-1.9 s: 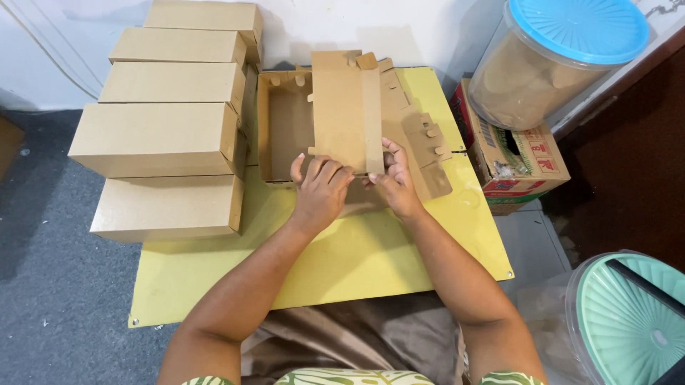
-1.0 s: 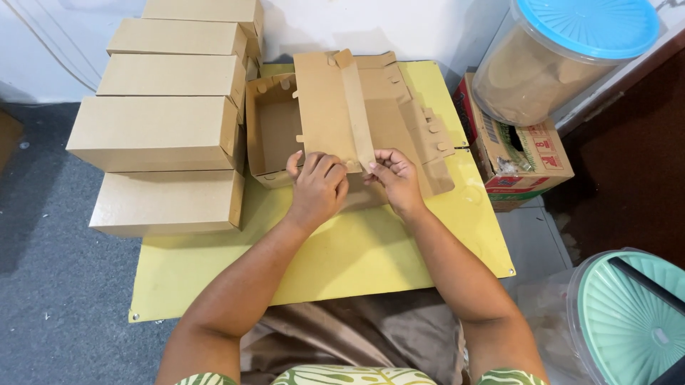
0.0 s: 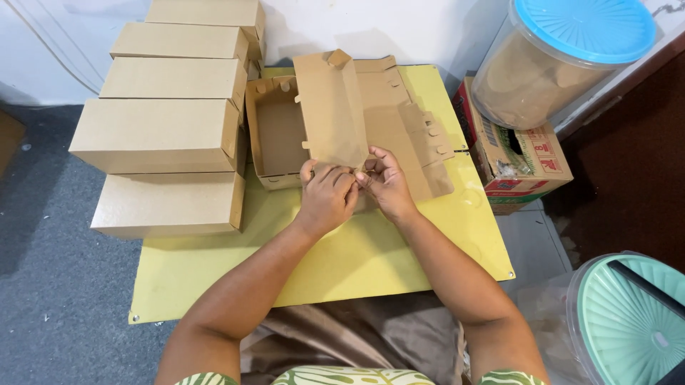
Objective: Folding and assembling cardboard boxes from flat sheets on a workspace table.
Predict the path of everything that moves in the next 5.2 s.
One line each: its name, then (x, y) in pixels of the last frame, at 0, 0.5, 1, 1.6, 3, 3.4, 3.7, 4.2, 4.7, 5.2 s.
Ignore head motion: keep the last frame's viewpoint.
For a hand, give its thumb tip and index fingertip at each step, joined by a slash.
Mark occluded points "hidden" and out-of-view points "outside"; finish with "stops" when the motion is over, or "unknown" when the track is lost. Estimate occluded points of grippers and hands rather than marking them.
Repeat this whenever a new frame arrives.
left hand: (355, 179)/(353, 183) (350, 168)/(347, 165) (342, 166)/(346, 163) (341, 167)/(354, 163) (345, 175)/(347, 171) (346, 174)/(353, 169) (345, 173)/(352, 170) (348, 167)/(355, 162) (357, 152)/(363, 154) (364, 149)/(373, 144)
right hand: (359, 175)/(370, 150) (345, 187)/(357, 152) (338, 187)/(340, 185) (352, 174)/(356, 176) (352, 180)/(356, 181) (353, 177)/(356, 179) (352, 177)/(355, 180) (358, 172)/(363, 177) (369, 160)/(369, 168) (374, 159)/(375, 164)

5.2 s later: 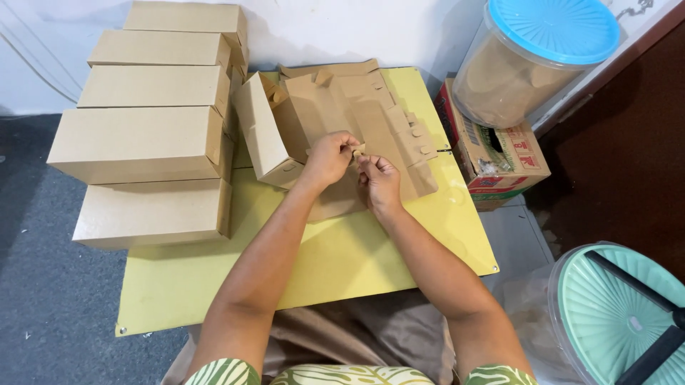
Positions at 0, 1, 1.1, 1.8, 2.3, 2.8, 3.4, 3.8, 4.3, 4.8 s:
left hand: (350, 150)/(358, 145) (350, 149)/(350, 152) (350, 148)/(349, 148) (352, 154)/(354, 151) (355, 162)/(354, 163) (353, 157)/(354, 155) (352, 154)/(361, 153) (352, 158)/(360, 158) (352, 160)/(353, 159) (347, 157)/(348, 158)

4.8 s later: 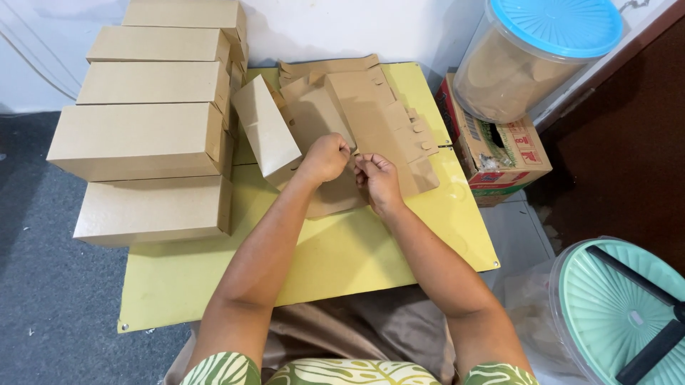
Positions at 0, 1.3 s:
partly folded brown cardboard box: (293, 128) (316, 146)
left hand: (348, 153)/(349, 155) (368, 183)/(368, 185)
right hand: (358, 160)/(356, 163) (385, 141)/(383, 145)

